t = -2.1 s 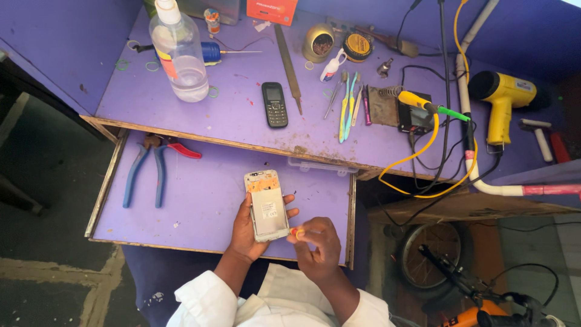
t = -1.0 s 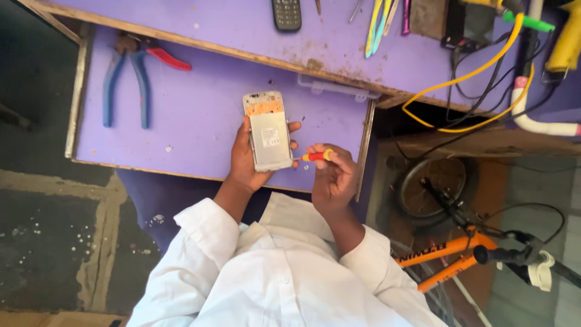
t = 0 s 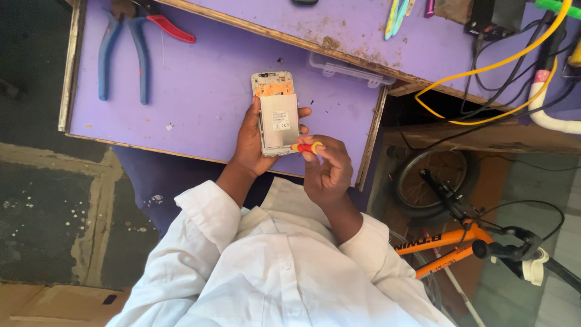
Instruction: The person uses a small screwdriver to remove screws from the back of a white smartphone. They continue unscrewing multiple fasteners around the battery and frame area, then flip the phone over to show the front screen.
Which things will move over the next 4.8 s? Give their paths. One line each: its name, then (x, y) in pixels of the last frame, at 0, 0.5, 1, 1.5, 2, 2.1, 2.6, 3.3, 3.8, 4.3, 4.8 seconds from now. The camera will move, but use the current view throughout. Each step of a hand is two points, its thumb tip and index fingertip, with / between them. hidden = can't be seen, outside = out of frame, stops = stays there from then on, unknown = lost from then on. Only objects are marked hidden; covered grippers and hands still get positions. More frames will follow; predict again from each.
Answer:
white smartphone with exposed battery: (277, 114) (273, 117) (272, 117) (269, 114) (273, 116) (274, 118) (276, 121) (270, 124) (265, 124) (265, 120) (268, 114)
small red and yellow screwdriver: (304, 148) (292, 153) (290, 152) (287, 140) (286, 148) (289, 146) (286, 151) (285, 158) (271, 158) (284, 157) (291, 148)
left hand: (252, 87)/(297, 86) (249, 91)/(294, 90) (248, 89)/(294, 91) (247, 81)/(290, 77) (249, 81)/(294, 78) (252, 83)/(295, 80) (253, 85)/(297, 81) (247, 90)/(290, 86) (241, 90)/(287, 87) stops
right hand: (305, 154)/(317, 146) (290, 154)/(302, 150) (277, 161)/(300, 150) (286, 141)/(291, 129) (279, 145)/(289, 137) (281, 151)/(292, 140) (283, 154)/(288, 149) (277, 154)/(289, 148) (271, 160)/(270, 153) (281, 158)/(295, 152) (285, 161)/(303, 150)

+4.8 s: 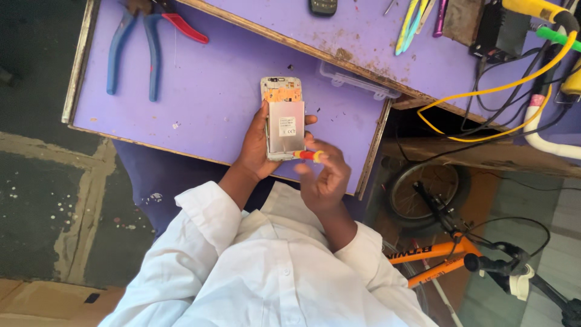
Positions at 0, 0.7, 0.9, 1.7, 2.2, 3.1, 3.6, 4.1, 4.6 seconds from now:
white smartphone with exposed battery: (284, 118) (288, 119) (289, 119) (288, 122) (287, 121) (290, 125) stops
small red and yellow screwdriver: (307, 155) (314, 155) (323, 155) (298, 162) (291, 162) (291, 164) (292, 168) (287, 161) (285, 167)
left hand: (262, 92)/(304, 95) (268, 92)/(310, 94) stops
right hand: (298, 168)/(320, 157) (317, 161)/(331, 154) (325, 162)/(339, 156) (297, 166)/(311, 160) (286, 164)/(299, 157) (282, 162)/(295, 160) (280, 167)/(300, 164) (283, 164)/(293, 161) (282, 167)/(291, 165)

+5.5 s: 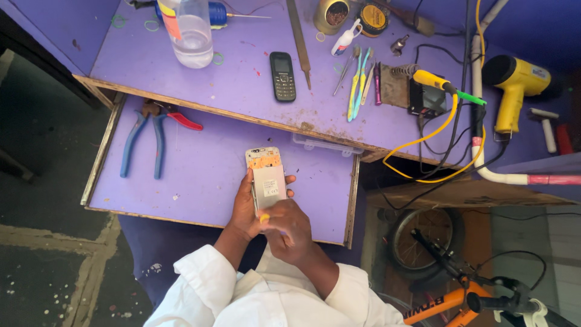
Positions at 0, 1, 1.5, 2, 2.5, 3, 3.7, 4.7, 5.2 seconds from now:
small red and yellow screwdriver: (263, 218) (273, 211) (283, 210) (286, 215) (276, 216) (282, 214) (270, 222) (277, 216) (276, 219)
right hand: (261, 220)/(265, 219) (274, 218)/(280, 208) (283, 214)/(291, 204) (286, 219)/(296, 211) (272, 221)/(285, 214) (273, 219)/(290, 210) (265, 231)/(275, 217) (276, 219)/(284, 211) (274, 223)/(284, 218)

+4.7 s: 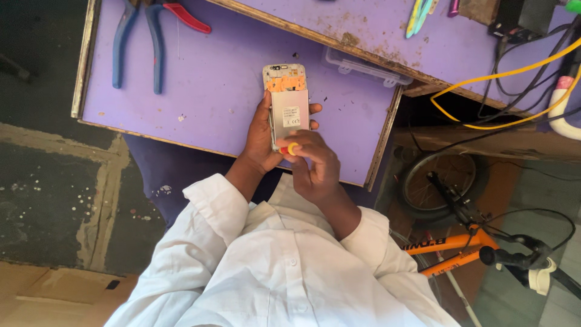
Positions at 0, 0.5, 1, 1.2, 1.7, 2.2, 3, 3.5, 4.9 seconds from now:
white smartphone with exposed battery: (288, 107) (288, 108) (287, 108) (288, 104) (285, 110) (287, 118) (287, 121) (286, 120) (291, 127)
small red and yellow screwdriver: (288, 150) (287, 153) (286, 159) (284, 150) (277, 157) (284, 165) (294, 162) (306, 164) (304, 167)
left hand: (264, 79)/(309, 77) (266, 80)/(310, 79) (265, 83)/(310, 81) (265, 78)/(309, 76) (263, 82)/(307, 81) (265, 86)/(309, 84) (263, 92)/(307, 88) (263, 95)/(306, 93) (268, 95)/(311, 91)
right hand: (286, 152)/(298, 145) (283, 157)/(296, 153) (277, 163)/(292, 158) (282, 160)/(288, 151) (274, 158)/(275, 154) (278, 163)/(288, 163) (298, 165)/(301, 161) (307, 167)/(319, 163) (299, 163)/(308, 161)

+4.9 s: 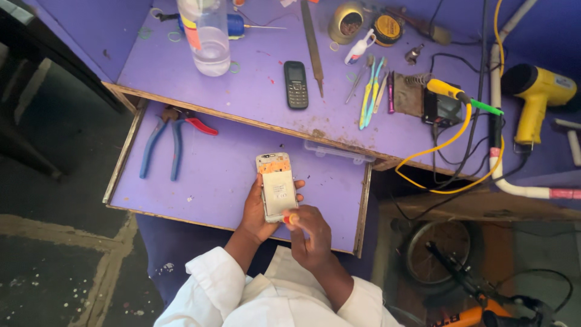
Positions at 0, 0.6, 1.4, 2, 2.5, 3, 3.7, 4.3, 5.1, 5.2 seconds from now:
white smartphone with exposed battery: (278, 187) (277, 188) (273, 185) (270, 183) (268, 183) stops
left hand: (257, 161)/(293, 156) (256, 169)/(291, 164) (253, 165)/(289, 161) (248, 163)/(285, 157) (247, 163)/(282, 158) stops
right hand: (286, 217)/(292, 211) (295, 223)/(302, 215) (291, 216)/(292, 211) (282, 227)/(289, 215) (284, 219)/(293, 211) (301, 218)/(307, 212) (291, 220)/(301, 213) (286, 219)/(295, 213) (287, 220)/(300, 215) (291, 217)/(302, 210)

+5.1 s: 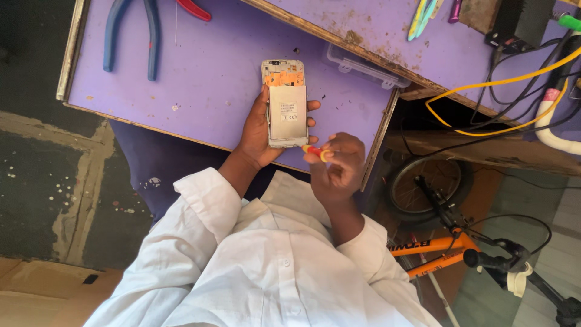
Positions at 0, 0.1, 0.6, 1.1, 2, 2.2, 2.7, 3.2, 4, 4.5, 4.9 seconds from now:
white smartphone with exposed battery: (285, 104) (285, 103) (286, 104) (286, 105) (285, 104) (285, 105) (286, 106) (288, 105) (297, 117) (299, 123) (295, 122)
small red and yellow screwdriver: (315, 151) (316, 144) (316, 150) (327, 146) (327, 147) (327, 147) (326, 143) (327, 142) (333, 152) (337, 165) (333, 155)
left hand: (260, 78)/(305, 77) (261, 74)/(307, 73) (262, 75)/(306, 75) (262, 75)/(308, 76) (261, 75)/(307, 78) (260, 77)/(306, 78) (261, 76)/(306, 74) (265, 69)/(309, 67) (273, 79)/(319, 75) (273, 84)/(322, 83) (271, 87)/(318, 83)
right hand: (310, 153)/(329, 150) (315, 151)/(332, 145) (314, 154)/(330, 151) (333, 152)/(346, 147) (325, 151)/(344, 146) (314, 150)/(341, 146) (330, 150)/(343, 142) (322, 145)/(335, 136) (329, 154)/(341, 149) (325, 159)/(344, 155) (333, 160)/(346, 152)

